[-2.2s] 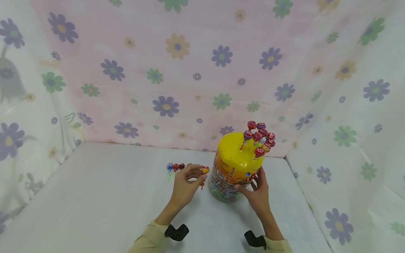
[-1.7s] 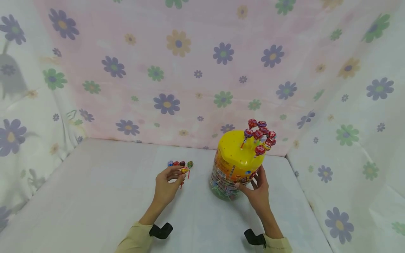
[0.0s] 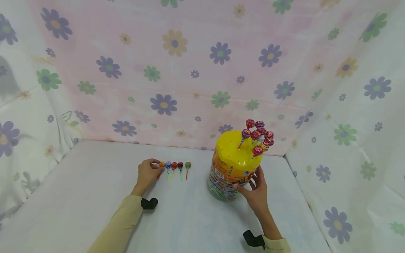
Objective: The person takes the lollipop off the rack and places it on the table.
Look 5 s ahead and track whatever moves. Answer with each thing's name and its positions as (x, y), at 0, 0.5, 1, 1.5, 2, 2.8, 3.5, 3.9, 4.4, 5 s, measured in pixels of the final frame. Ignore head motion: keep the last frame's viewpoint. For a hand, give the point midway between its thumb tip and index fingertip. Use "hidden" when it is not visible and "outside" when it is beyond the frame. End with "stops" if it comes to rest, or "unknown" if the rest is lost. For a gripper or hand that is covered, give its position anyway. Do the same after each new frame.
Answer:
purple lollipop with red stick: (246, 134) (246, 134) (246, 134) (246, 134) (246, 134) (246, 135) (243, 132) (228, 145) (208, 154) (179, 163)
left hand: (157, 165) (160, 163) (191, 155) (219, 148) (232, 141) (242, 138) (238, 135) (224, 147) (206, 156) (177, 165)

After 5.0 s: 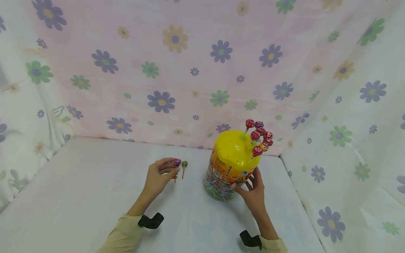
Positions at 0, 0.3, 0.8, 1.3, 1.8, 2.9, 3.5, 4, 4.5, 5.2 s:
purple lollipop with red stick: (177, 162) (164, 163) (152, 163) stops
left hand: (174, 164) (161, 165) (148, 165) (147, 165) (144, 169) (189, 156) (228, 135) (244, 126) stops

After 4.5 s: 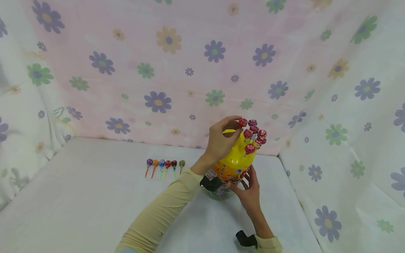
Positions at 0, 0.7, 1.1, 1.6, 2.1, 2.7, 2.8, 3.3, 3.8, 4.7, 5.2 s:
red lollipop with green stick: (242, 122) (242, 123) (244, 124) (218, 133) (191, 147) (170, 159) (168, 161) (152, 164) (143, 163) stops
left hand: (239, 125) (237, 123) (239, 126) (213, 136) (189, 149) (167, 162) (164, 164) (148, 166) (139, 163) (138, 162) (146, 164)

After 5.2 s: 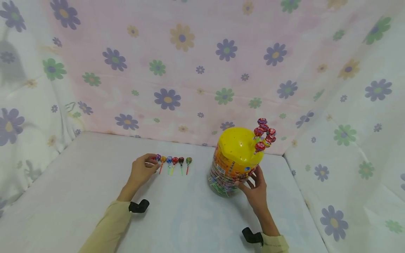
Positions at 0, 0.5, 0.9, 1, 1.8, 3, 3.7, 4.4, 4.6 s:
red lollipop with yellow stick: (259, 147) (259, 147) (259, 147) (259, 147) (260, 148) (214, 164) (193, 177) (184, 172) (183, 170)
left hand: (155, 160) (202, 167) (236, 163) (242, 159) (255, 150) (210, 165) (189, 179) (180, 174) (179, 171)

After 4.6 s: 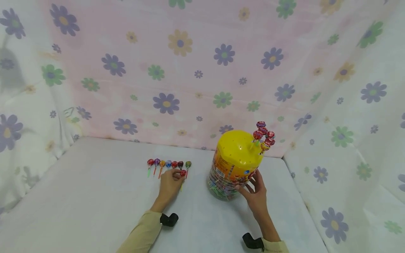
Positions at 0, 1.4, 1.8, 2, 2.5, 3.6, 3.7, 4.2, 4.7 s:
left hand: (179, 175) (187, 173) (205, 168) (215, 164) (243, 143) (252, 139) (252, 139) (255, 136) (251, 136)

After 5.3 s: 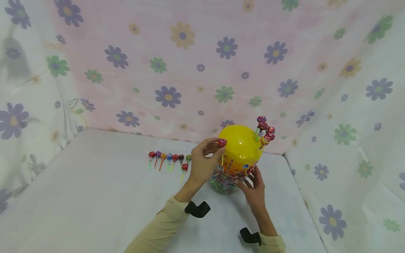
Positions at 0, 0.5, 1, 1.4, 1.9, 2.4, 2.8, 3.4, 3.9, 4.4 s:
red lollipop with yellow stick: (222, 143) (207, 152) (190, 159) (180, 163) (176, 167) (176, 167) (177, 167) hidden hidden (177, 167)
left hand: (220, 144) (204, 152) (187, 160) (177, 163) (174, 167) (174, 168) (173, 168) (179, 162) (200, 157) (234, 156)

